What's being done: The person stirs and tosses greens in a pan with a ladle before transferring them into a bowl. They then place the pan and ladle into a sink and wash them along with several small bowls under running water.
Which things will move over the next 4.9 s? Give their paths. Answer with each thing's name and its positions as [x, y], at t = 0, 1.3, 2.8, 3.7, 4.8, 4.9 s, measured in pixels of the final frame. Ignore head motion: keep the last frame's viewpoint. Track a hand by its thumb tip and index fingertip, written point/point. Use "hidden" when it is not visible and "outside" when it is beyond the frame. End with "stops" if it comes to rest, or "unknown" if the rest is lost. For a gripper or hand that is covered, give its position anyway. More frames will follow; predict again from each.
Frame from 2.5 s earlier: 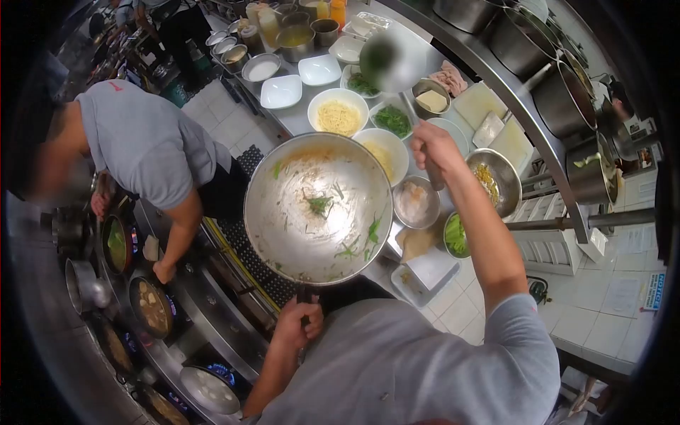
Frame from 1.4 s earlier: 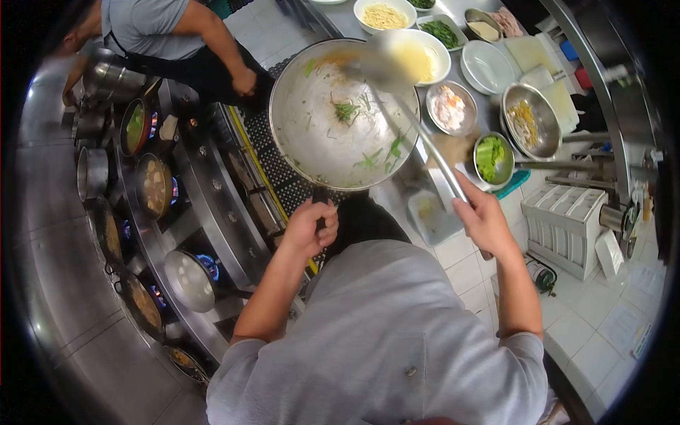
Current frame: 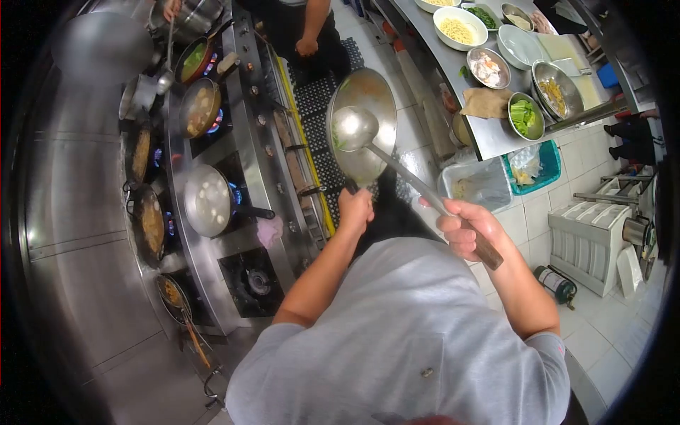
steel wok pan: [361, 127] [380, 67] [268, 375] [270, 357] stops
long metal ladle: [409, 178] [509, 8] [266, 378] [261, 365] [242, 382] [242, 382]
left hand: [368, 192]/[367, 193] [367, 114]/[367, 117] [281, 378]/[283, 381] [233, 400]/[233, 397] [228, 380]/[229, 377] [230, 372]/[234, 370]
right hand: [452, 202]/[428, 202] [516, 35]/[513, 34] [271, 376]/[275, 376] [276, 369]/[278, 366] [258, 376]/[245, 378] [256, 376]/[244, 378]

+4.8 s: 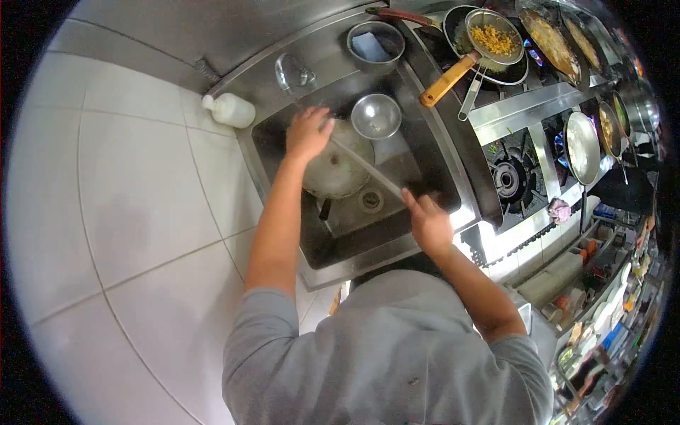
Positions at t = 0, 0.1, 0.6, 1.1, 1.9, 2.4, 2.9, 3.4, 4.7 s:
long metal ladle: [363, 165] [363, 164] [359, 176] [378, 177] [466, 273] [518, 351] [518, 387] [566, 342] [592, 220]
small steel bowl: [566, 355] [566, 355] [566, 355] [566, 355] [566, 355] [566, 355] [567, 357] [582, 315] [556, 247]
left hand: [328, 118]/[322, 113] [333, 114]/[329, 118] [337, 120]/[325, 115] [316, 101]/[302, 101] [323, 132]/[321, 119] [511, 304]/[512, 299] [565, 353]/[562, 351] [580, 307]/[578, 306] [550, 260]/[546, 253]
right hand: [419, 215]/[408, 188] [426, 215]/[413, 189] [387, 214]/[377, 205] [389, 225]/[381, 215] [479, 311]/[481, 293] [500, 372]/[498, 374] [502, 394]/[498, 396] [549, 374]/[555, 369] [588, 253]/[584, 249]

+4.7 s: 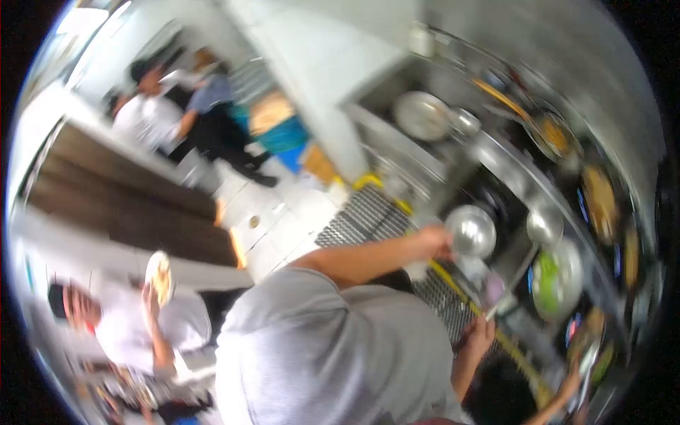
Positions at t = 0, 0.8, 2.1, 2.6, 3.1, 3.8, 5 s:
steel wok pan: [422, 115] [422, 115] [422, 115] [424, 129] [419, 126] [423, 125] [429, 114]
long metal ladle: [517, 276] [496, 237] hidden hidden hidden hidden hidden
small steel bowl: [470, 232] [384, 111] [462, 127] [462, 127] [462, 127] [462, 127] [437, 113]
small steel bowl: [464, 122] [464, 122] [464, 122] [464, 122] [464, 122] [464, 122] [438, 116]
brown bamboo wok brush: hidden hidden [430, 161] [423, 131] [403, 127] [428, 166] hidden
left hand: [455, 237]/[457, 238] [369, 115]/[373, 116] [444, 102]/[443, 102] [399, 129]/[397, 130] [391, 136]/[387, 140] [405, 131]/[402, 128] [432, 111]/[429, 113]
right hand: [484, 314]/[484, 308] [454, 208]/[464, 200] [432, 147]/[436, 154] [422, 119]/[428, 121] [412, 116]/[414, 114] [434, 155]/[437, 157] [446, 112]/[447, 121]

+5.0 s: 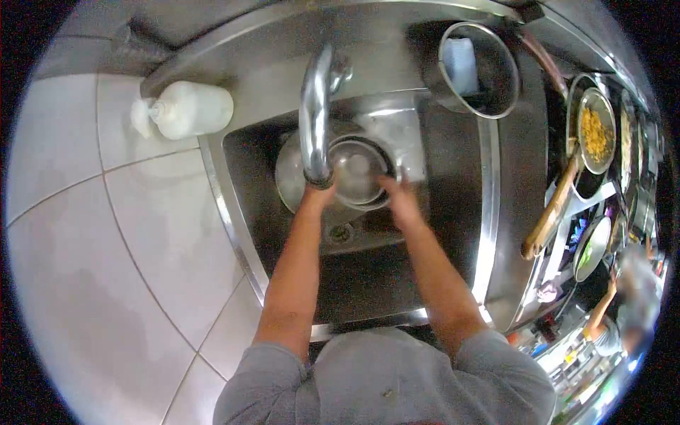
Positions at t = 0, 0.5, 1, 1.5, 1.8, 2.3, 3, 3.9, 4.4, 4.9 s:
small steel bowl: [357, 172] [322, 179] [326, 189] [331, 200] [349, 179] [384, 226] [375, 205] [417, 196] stops
small steel bowl: [362, 173] [326, 191] [326, 191] [326, 191] [326, 191] [326, 191] [326, 191] [364, 245] [376, 227] [396, 183]
blue sponge: [460, 66] [460, 66] [450, 52] [469, 55] [375, 189] [370, 200] [366, 208] [373, 188] [380, 208] [394, 210]
left hand: [338, 165]/[329, 161] [300, 176]/[281, 168] [352, 223]/[341, 188] [350, 184]/[337, 183] [333, 151]/[349, 150] [376, 202]/[371, 200] [344, 202]/[345, 196] [356, 229]/[354, 240] [352, 224]/[355, 216] [355, 177]/[360, 185]
right hand: [383, 176]/[383, 169] [456, 227]/[456, 223] [457, 69]/[468, 46] [477, 97]/[499, 55] [380, 220]/[379, 186] [410, 183]/[391, 181] [358, 235]/[361, 217] [365, 202]/[370, 185] [365, 231]/[373, 218] [393, 224]/[393, 200]

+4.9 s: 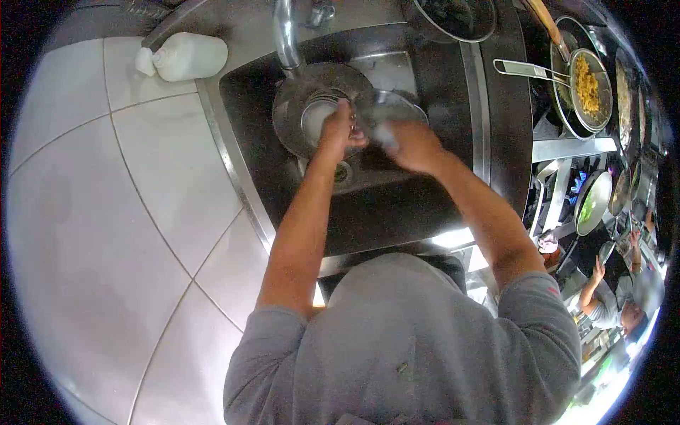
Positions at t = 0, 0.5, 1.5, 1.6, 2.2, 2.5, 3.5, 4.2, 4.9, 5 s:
small steel bowl: [389, 117] [393, 71] stops
small steel bowl: [322, 121] [322, 119] [378, 149] [383, 146] [407, 124] stops
small steel bowl: hidden hidden [325, 125] [325, 125] [328, 95] [344, 115] [372, 138] [364, 182] stops
small steel bowl: hidden hidden hidden hidden hidden hidden [327, 115] [329, 92] [368, 149] [362, 151]
blue sponge: [385, 136] [389, 111] [381, 160] [391, 141] [398, 132] [368, 81] [383, 151] [371, 134] [364, 149] [354, 164]
left hand: [345, 107]/[352, 116] [328, 129]/[322, 130] [368, 132]/[366, 130] [371, 128]/[374, 127] [341, 98]/[332, 97] [330, 99]/[339, 107] [358, 123]/[347, 114] [332, 84]/[331, 88] [346, 130]/[346, 129] [351, 130]/[348, 126]
right hand: [383, 148]/[383, 126] [378, 117]/[394, 103] [369, 181]/[374, 156] [377, 153]/[386, 139] [385, 141]/[399, 124] [360, 87]/[367, 81] [384, 169]/[382, 148] [361, 146]/[371, 127] [364, 156]/[367, 146] [362, 171]/[362, 157]

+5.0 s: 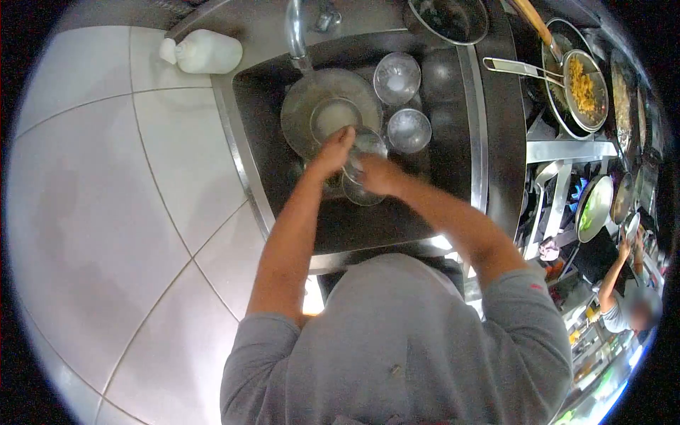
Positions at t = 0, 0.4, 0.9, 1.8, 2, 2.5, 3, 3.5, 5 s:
small steel bowl: [364, 153] [390, 144] [410, 129] stops
small steel bowl: [336, 121] [336, 121] [338, 122] [338, 109] [339, 114] [361, 179] [361, 189] stops
small steel bowl: hidden hidden hidden hidden hidden [337, 127] [329, 123] [350, 149] hidden
small steel bowl: hidden hidden hidden hidden hidden hidden hidden [318, 121] [353, 127]
blue sponge: [357, 165] [387, 154] [382, 126] [344, 105] [334, 122] [364, 192] [332, 128] [360, 131] [370, 114]
left hand: [354, 131]/[352, 128] [370, 124]/[361, 120] [333, 106]/[335, 112] [320, 94]/[321, 91] [325, 98]/[325, 100] [352, 150]/[344, 141] [319, 118]/[323, 123] [328, 128]/[345, 133] [333, 108]/[346, 114]
right hand: [364, 172]/[364, 158] [386, 164]/[386, 151] [370, 133]/[384, 118] [342, 114]/[341, 101] [333, 132]/[332, 120] [367, 204]/[364, 189] [331, 136]/[341, 112] [354, 124]/[356, 125] [359, 109]/[370, 109]

